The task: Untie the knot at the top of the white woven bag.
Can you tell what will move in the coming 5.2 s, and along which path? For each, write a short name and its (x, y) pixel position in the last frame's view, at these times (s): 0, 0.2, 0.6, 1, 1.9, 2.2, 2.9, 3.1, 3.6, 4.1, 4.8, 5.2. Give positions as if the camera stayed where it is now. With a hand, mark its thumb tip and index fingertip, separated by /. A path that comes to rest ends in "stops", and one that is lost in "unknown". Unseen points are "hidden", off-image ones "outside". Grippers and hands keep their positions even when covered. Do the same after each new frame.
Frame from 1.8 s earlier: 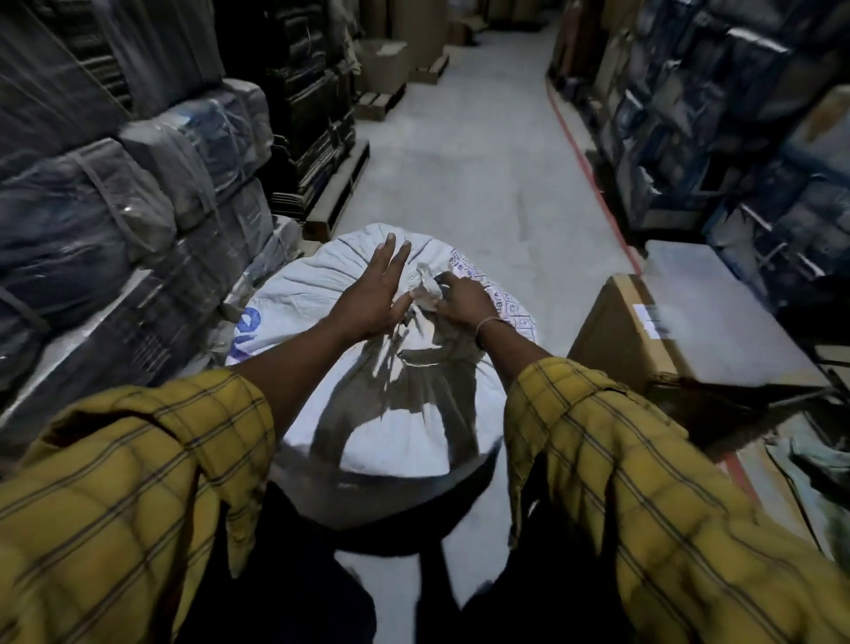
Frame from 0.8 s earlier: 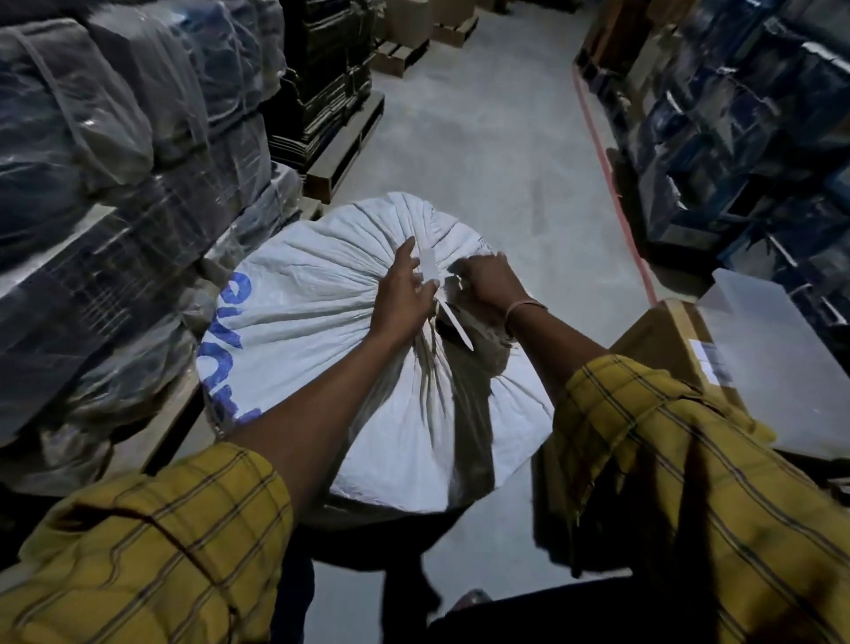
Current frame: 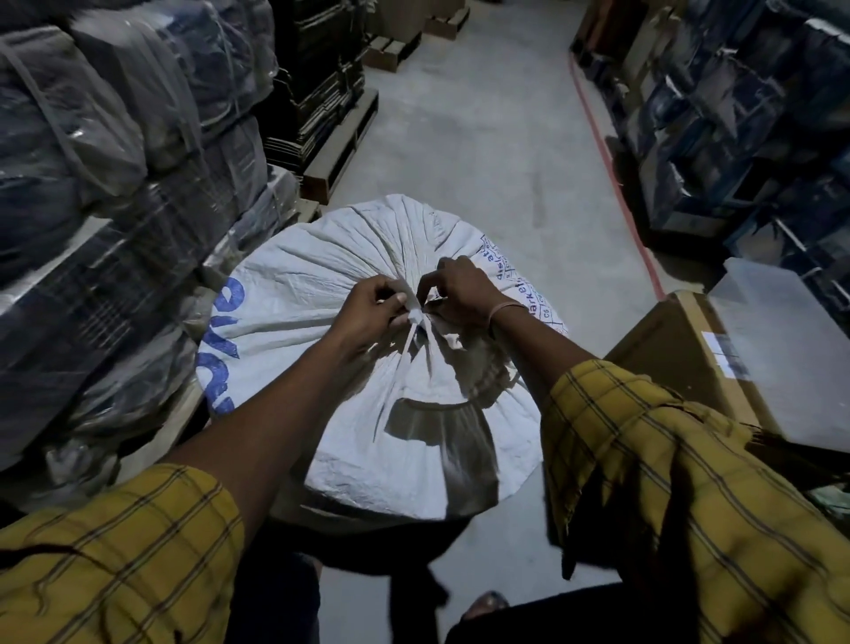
white woven bag: (385, 359) (385, 359) (385, 359) (385, 359) (385, 359) (385, 359) (385, 359) (385, 359) (403, 362) (423, 362) (458, 326) (458, 326)
white tie rope: (414, 311) (417, 310) (413, 307) (419, 300) (429, 259) (454, 261) (476, 255) (456, 270) (489, 274) (536, 272) (622, 232) (700, 169)
left hand: (400, 299)/(404, 300) (411, 299)/(411, 298) (409, 286)/(409, 286) (415, 305)/(401, 298) (431, 273)/(426, 257) (455, 276)/(449, 265) (482, 255)/(456, 260) (474, 245)/(454, 265) (466, 318)/(471, 285) (478, 301)/(491, 282) (605, 252)/(593, 263) (666, 162)/(681, 188)
right hand: (427, 309)/(420, 305) (431, 307)/(423, 304) (429, 315)/(427, 309) (443, 303)/(441, 301) (495, 292)/(488, 300) (491, 267)/(474, 288) (501, 223)/(504, 221) (453, 279)/(485, 279) (476, 286)/(488, 286) (545, 259)/(554, 265) (648, 225)/(654, 229) (734, 202)/(707, 272)

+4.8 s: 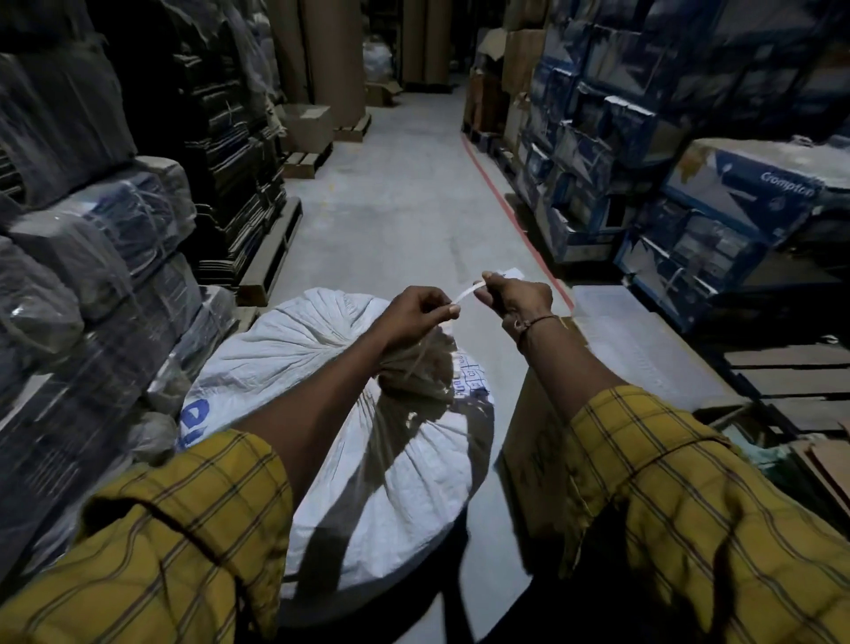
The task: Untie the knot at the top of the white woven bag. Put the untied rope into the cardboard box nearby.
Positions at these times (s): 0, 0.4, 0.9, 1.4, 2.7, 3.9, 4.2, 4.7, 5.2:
white tie rope: (464, 293) (490, 245) (532, 271) (554, 295) (586, 310) (639, 338) (633, 335) hidden hidden
translucent plastic lid: (640, 345) (640, 345) (640, 345) (640, 345) (632, 327) (671, 323) (661, 319) (635, 347) (632, 345)
left hand: (457, 310)/(452, 319) (472, 244)/(487, 258) (501, 248)/(520, 267) (537, 271)/(553, 286) (607, 330)/(615, 333) (623, 324)/(628, 324) (648, 340)/(620, 312) (593, 318)/(600, 329) (608, 338)/(589, 326)
right hand: (482, 284)/(489, 286) (522, 261)/(527, 309) (531, 297)/(515, 323) (575, 306)/(546, 319) (632, 340)/(653, 333) (678, 323)/(666, 335) (669, 325)/(653, 334) (623, 372)/(657, 336) (612, 359)/(646, 331)

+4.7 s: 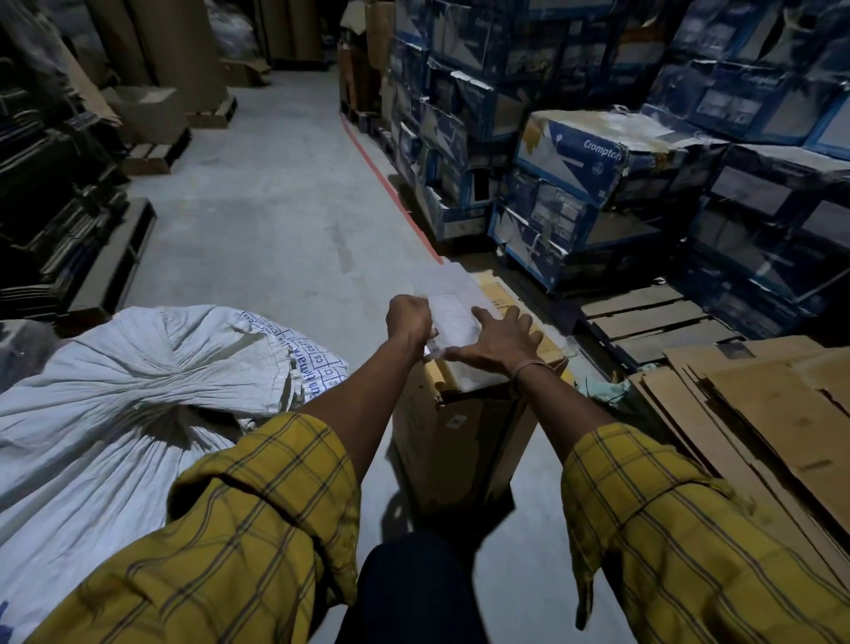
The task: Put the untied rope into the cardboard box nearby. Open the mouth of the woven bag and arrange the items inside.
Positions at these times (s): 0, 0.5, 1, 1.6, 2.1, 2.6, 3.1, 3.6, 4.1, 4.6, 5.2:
white woven bag: (139, 441) (139, 441) (139, 441) (139, 441) (139, 441) (100, 501) (68, 513) (89, 508) (88, 509) (104, 494) (103, 485)
translucent plastic lid: (462, 323) (462, 321) (464, 324) (462, 319) (484, 319) stops
left hand: (422, 300)/(431, 310) (439, 317)/(423, 307) (439, 322)/(426, 295) (408, 319)/(393, 294) (251, 333)/(248, 307) (172, 368)/(178, 361) (140, 361)/(120, 334) (131, 365)/(152, 348) (129, 385)/(95, 324) (138, 378)/(117, 380) (76, 385)/(96, 377)
right hand: (442, 351)/(477, 309) (435, 340)/(471, 305) (441, 351)/(473, 305) (408, 337)/(451, 292) (269, 356)/(305, 306) (226, 372)/(255, 341) (187, 348)/(219, 311) (224, 336)/(224, 355) (193, 477)/(207, 420) (203, 385)/(198, 381) (150, 406)/(189, 373)

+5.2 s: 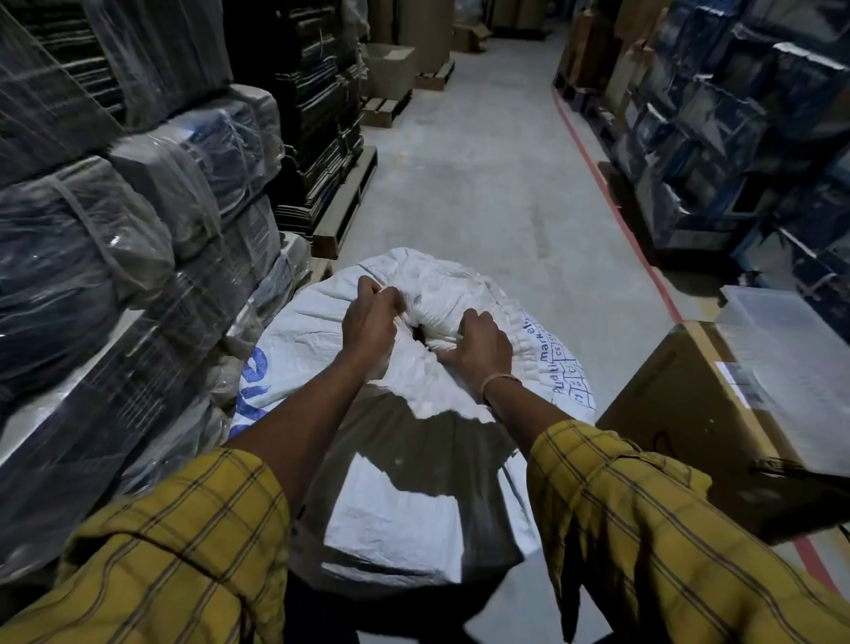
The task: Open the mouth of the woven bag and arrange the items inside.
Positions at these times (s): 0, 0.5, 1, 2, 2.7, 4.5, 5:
white woven bag: (405, 418) (407, 421) (401, 435) (422, 412) (422, 401) (425, 435) (419, 501)
left hand: (384, 314)/(397, 311) (391, 358)/(380, 303) (353, 348)/(382, 291) (415, 336)/(431, 271) (343, 275)/(355, 251) (399, 362)/(422, 325) (345, 407)/(365, 392)
right hand: (430, 352)/(465, 331) (429, 356)/(463, 329) (503, 307)/(504, 307) (459, 318)/(469, 286) (538, 309)/(517, 293) (521, 375)/(502, 344) (582, 413)/(591, 426)

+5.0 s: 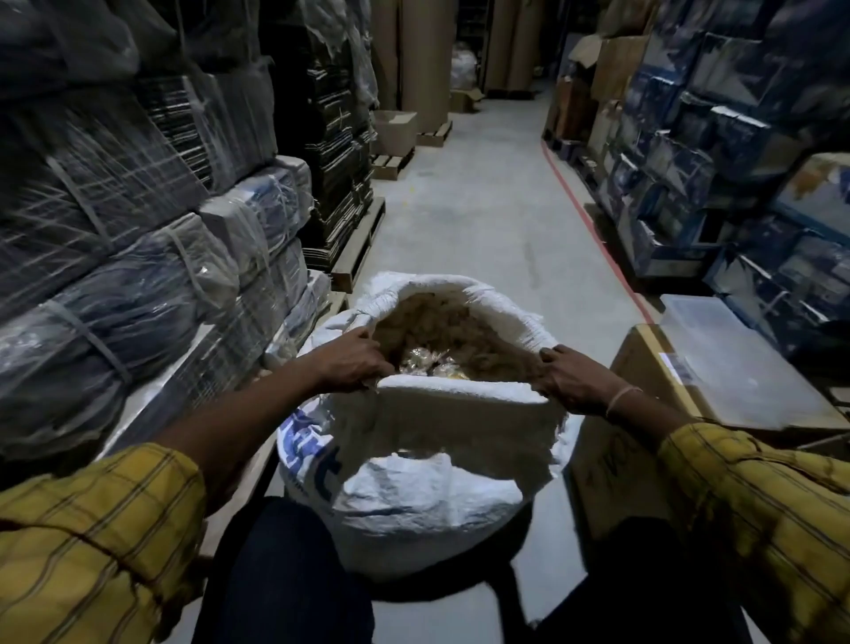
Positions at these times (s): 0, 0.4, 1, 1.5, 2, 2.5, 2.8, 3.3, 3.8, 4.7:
white woven bag: (428, 418) (430, 428) (433, 416) (435, 420) (436, 413) (441, 400) (437, 402) (432, 402) (429, 418) (434, 416)
left hand: (372, 385)/(386, 375) (419, 371)/(386, 376) (421, 329)/(426, 306) (354, 355)/(382, 303) (409, 318)/(416, 288) (414, 269)/(402, 282) (413, 291)/(398, 288) (435, 314)/(430, 303) (394, 388)/(408, 375) (372, 350)/(386, 313)
right hand: (549, 386)/(555, 395) (511, 391)/(545, 397) (486, 350)/(477, 332) (534, 366)/(530, 323) (499, 312)/(500, 293) (481, 279)/(482, 291) (472, 295)/(480, 303) (467, 300)/(471, 304) (489, 377)/(485, 377) (509, 358)/(510, 338)

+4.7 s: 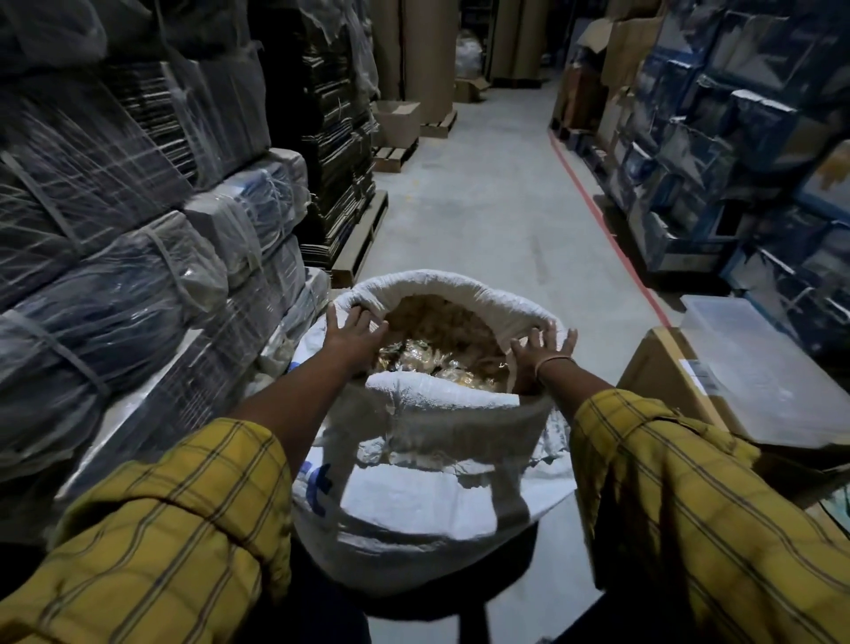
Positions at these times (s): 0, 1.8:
left hand: (368, 357)/(383, 317) (363, 383)/(371, 340)
right hand: (516, 365)/(517, 343) (514, 394)/(523, 353)

